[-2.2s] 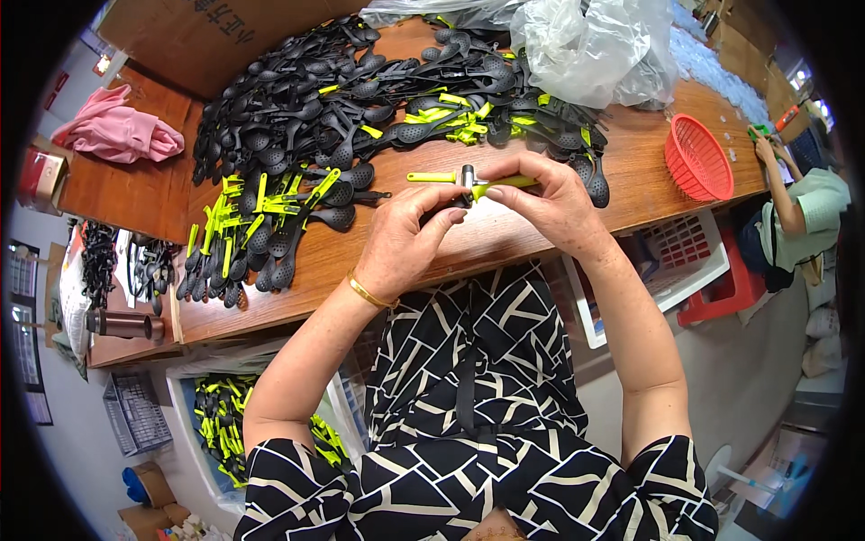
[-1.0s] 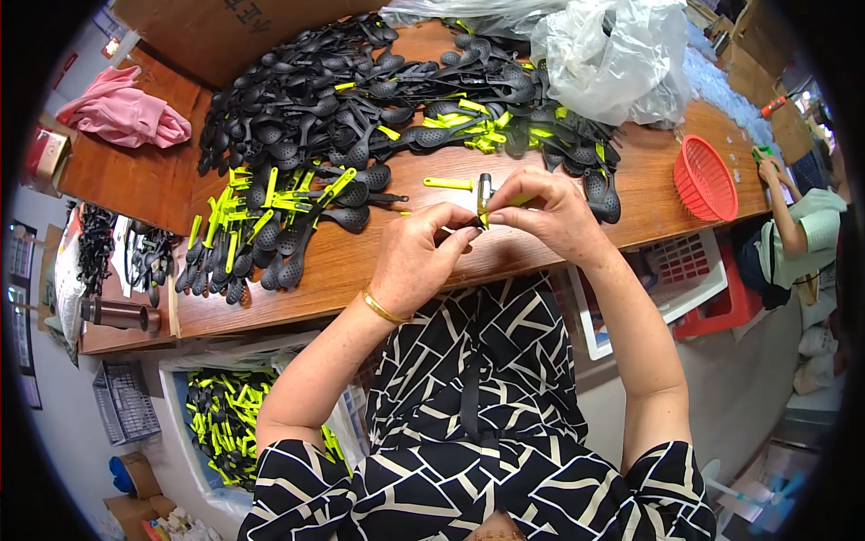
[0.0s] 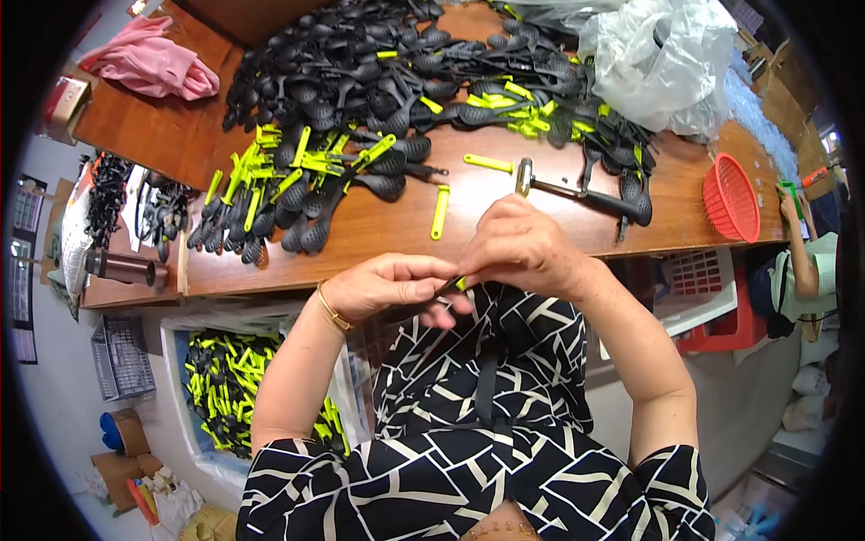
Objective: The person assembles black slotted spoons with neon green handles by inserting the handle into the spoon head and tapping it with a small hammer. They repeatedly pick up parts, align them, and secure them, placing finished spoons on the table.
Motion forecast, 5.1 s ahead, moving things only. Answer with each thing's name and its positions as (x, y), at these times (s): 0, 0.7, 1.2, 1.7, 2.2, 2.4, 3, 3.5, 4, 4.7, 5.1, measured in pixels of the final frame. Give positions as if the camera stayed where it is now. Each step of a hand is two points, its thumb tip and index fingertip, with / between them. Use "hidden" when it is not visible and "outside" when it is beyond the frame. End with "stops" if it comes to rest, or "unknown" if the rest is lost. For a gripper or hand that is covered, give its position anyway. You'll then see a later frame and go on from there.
small hammer with black grip: (574, 193) (553, 186) (443, 250) (516, 235) (561, 189) stops
black slotted spoon: (416, 306) (403, 320) (406, 320) (401, 321) (410, 304) (401, 289) (397, 285) (402, 288) (401, 286) (404, 286) (423, 295)
neon green handle half: (468, 280) (402, 249) (402, 245) (400, 249) (397, 228) (391, 215) (386, 213) (401, 214) (396, 213) (400, 209) (414, 216)
neon green handle half: hidden hidden hidden hidden hidden hidden hidden hidden hidden (487, 114) (418, 211)
black slotted spoon: (477, 116) (477, 116) (477, 116) (477, 116) (477, 116) (488, 134) hidden hidden hidden hidden hidden
bunch of neon green handle halves: (520, 112) (520, 112) (520, 112) (520, 112) (520, 112) (520, 112) (497, 110) (500, 119) (505, 149) stops
left hand: (438, 286)/(465, 277) (403, 283)/(410, 282) (409, 280)/(420, 279) (400, 285)/(404, 278) (406, 264)/(409, 249) (398, 247)/(403, 237) (393, 243)/(397, 232) (403, 248)/(403, 230) (402, 244)/(403, 234) (406, 244)/(409, 232) (424, 250)/(427, 231)
right hand: (475, 283)/(469, 269) (571, 192)/(568, 175) (469, 250)/(431, 239) (533, 243)/(510, 224) (528, 129)/(526, 107) (522, 137)/(511, 123) (507, 121)/(506, 112) (518, 131)/(512, 123) (526, 99)/(521, 95) (493, 130)/(488, 114) (416, 217)/(402, 184)

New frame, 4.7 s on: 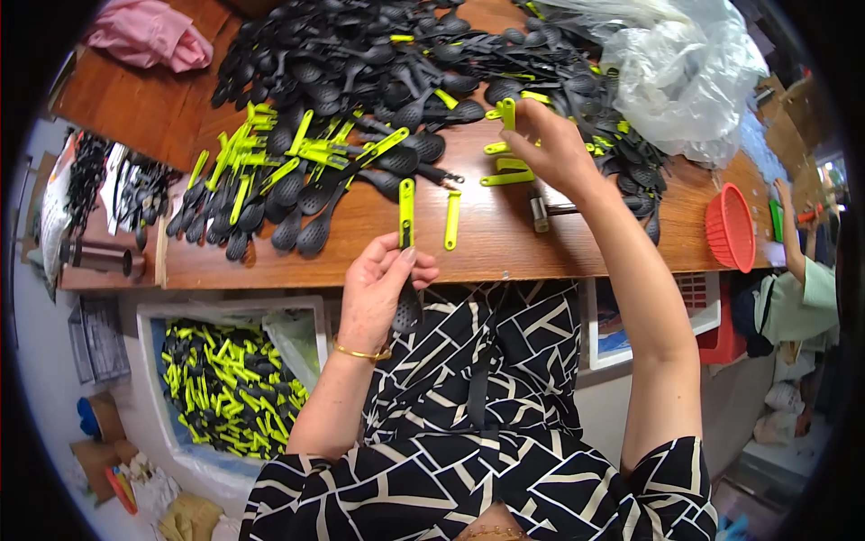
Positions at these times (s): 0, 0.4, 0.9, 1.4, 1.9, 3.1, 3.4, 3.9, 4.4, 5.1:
small hammer with black grip: (568, 208) (568, 208) (568, 208) (583, 212) (454, 246) (467, 249) (408, 247) (407, 263) (578, 225) (603, 219)
black slotted spoon: (407, 295) (428, 307) (406, 299) (383, 338) (385, 330) (350, 315) (358, 297) (359, 293) (287, 382) hidden
neon green handle half: (407, 211) (426, 223) (434, 252) (381, 271) (376, 255) (389, 266) (375, 252) (380, 237) (287, 343) hidden
neon green handle half: (508, 116) (432, 220) (435, 249) (382, 269) (377, 253) (388, 265) (375, 251) (380, 236) (287, 342) hidden
left hand: (412, 251)/(415, 237) (433, 260)/(436, 238) (425, 280)/(427, 267) (382, 297)/(389, 290) (384, 290)/(402, 290) (369, 303)/(361, 289) (375, 285)/(377, 289) (374, 281)/(376, 293) (292, 363)/(296, 364) (428, 188)/(440, 164)
right hand: (513, 135)/(509, 117) (430, 226)/(417, 188) (426, 265)/(424, 241) (582, 204)/(579, 183) (465, 251)/(420, 235) (478, 257)/(445, 235) (424, 257)/(385, 232) (415, 262)/(375, 248) (583, 230)/(572, 212) (464, 217)/(477, 205)

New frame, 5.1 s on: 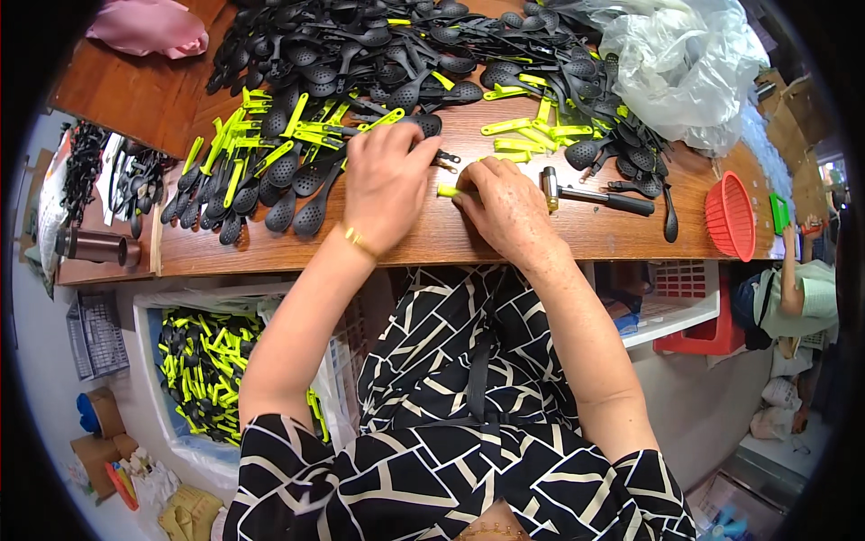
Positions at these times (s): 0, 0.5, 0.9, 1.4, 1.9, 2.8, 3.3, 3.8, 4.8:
small hammer with black grip: (595, 197) (595, 197) (595, 197) (595, 197) (595, 197) (595, 197) (595, 197) (588, 197) (503, 242)
neon green handle half: (457, 192) (485, 206) (558, 169) (545, 184) (518, 212) (503, 226) (429, 237) stops
black slotted spoon: (430, 154) (462, 148) (487, 167) (477, 190) (459, 221) (453, 242) (421, 311) stops
left hand: (423, 168)/(435, 145) (479, 150)/(494, 133) (498, 174)/(507, 160) (487, 190)/(497, 174) (470, 223)/(474, 213) (464, 239)/(473, 222) (426, 278)/(435, 275) (429, 275)/(438, 271) (425, 274)/(428, 268)
right hand: (459, 198)/(472, 186) (483, 209)/(482, 199) (547, 180)/(545, 165) (533, 180)/(527, 165) (518, 209)/(510, 199) (509, 226)/(495, 210) (450, 257)/(426, 248) (588, 199)/(591, 182) (497, 248)/(474, 228)

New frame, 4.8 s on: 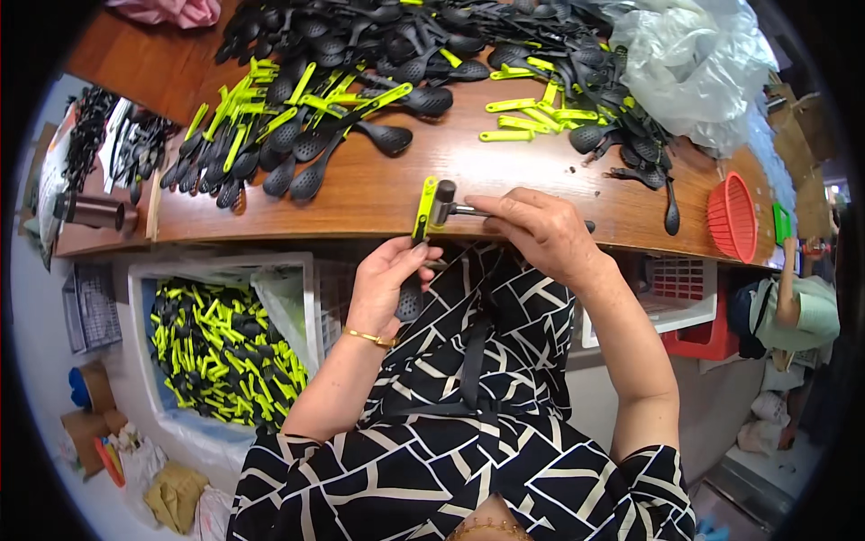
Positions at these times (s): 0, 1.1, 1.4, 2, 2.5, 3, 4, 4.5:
small hammer with black grip: (503, 215) (477, 204) (460, 216) (471, 219) (483, 184) (513, 189) (570, 198) (570, 198)
neon green handle half: (424, 208) (406, 204) (411, 204) (404, 206) (407, 207) (406, 208) (451, 255) (625, 146)
black slotted spoon: (411, 285) (391, 266) (398, 269) (392, 276) (388, 278) (384, 280) (411, 283) (388, 216)
left hand: (421, 246)/(425, 241) (404, 246)/(412, 247) (405, 246)/(414, 250) (403, 242)/(411, 250) (405, 242)/(411, 251) (403, 238)/(414, 245) (436, 281)/(428, 257) (388, 221)/(398, 211)
right hand: (496, 223)/(474, 200) (482, 212)/(452, 185) (464, 219)/(428, 198) (473, 225)/(438, 206) (475, 201)/(448, 161) (509, 196)/(496, 170) (456, 272)/(437, 241) (627, 156)/(625, 147)

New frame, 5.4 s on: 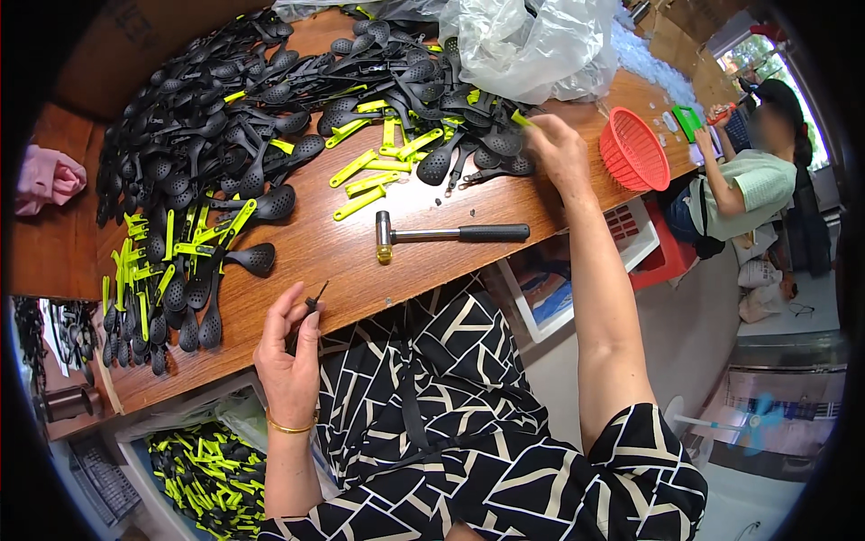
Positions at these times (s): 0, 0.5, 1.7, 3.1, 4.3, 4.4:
neon green handle half: (523, 120) (570, 152) stops
black slotted spoon: (303, 316) (331, 325) (331, 339) (323, 365) (318, 364) (312, 366)
neon green handle half: hidden (354, 286) (355, 317) (354, 320) (318, 332) (309, 319)
left hand: (311, 316)/(307, 293) (346, 314)/(332, 286) (353, 344)/(343, 308) (334, 356)/(329, 341) (331, 345)/(337, 354) (315, 337)/(336, 355)
right hand: (530, 129)/(529, 122) (388, 274)/(354, 275) (403, 302)/(348, 308) (350, 343)/(339, 321) (326, 333)/(312, 326) (319, 332)/(299, 317)

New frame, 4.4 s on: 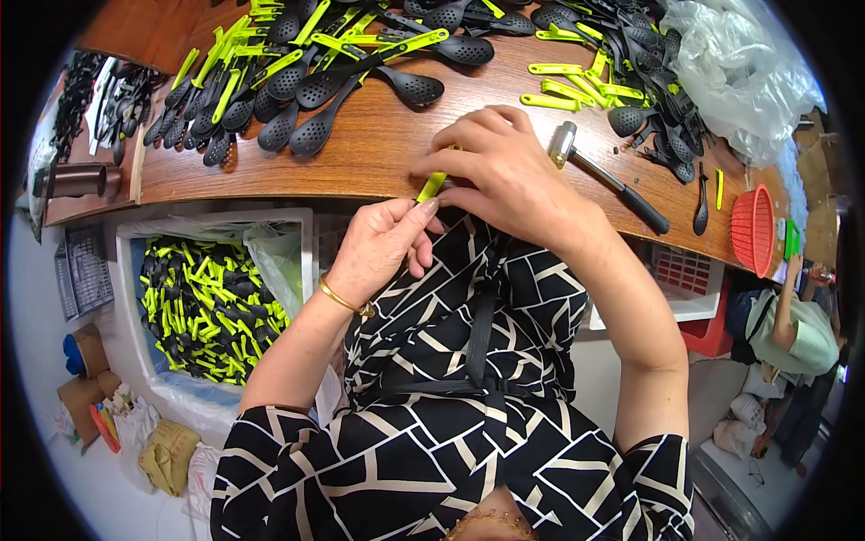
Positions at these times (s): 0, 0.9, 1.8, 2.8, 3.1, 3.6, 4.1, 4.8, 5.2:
small hammer with black grip: (611, 181) (497, 185) (576, 157) (598, 172) stops
black slotted spoon: (406, 230) (401, 256) (418, 244) (178, 194) (208, 70) hidden hidden hidden hidden
neon green handle half: (437, 180) (441, 163) (458, 166) (432, 133) (440, 83) (531, 40) (524, 34) (612, 122) (586, 125)
black slotted spoon: hidden hidden hidden hidden hidden hidden (439, 73) (521, 109) (507, 140)
left hand: (430, 202)/(437, 232) (433, 211)/(445, 229) (436, 216)/(462, 219) (167, 158)/(175, 152) (210, 38)/(215, 38) (420, 141)/(428, 108) (440, 90)/(449, 58) (525, 100)/(532, 88) (532, 142)/(537, 118)
right hand: (444, 198)/(433, 171) (516, 202)/(479, 173) (588, 166)/(575, 140) (449, 129)/(433, 121) (456, 91)/(443, 74) (539, 54)/(535, 41) (515, 45)/(527, 31) (599, 131)/(605, 106) (596, 129)/(596, 111)

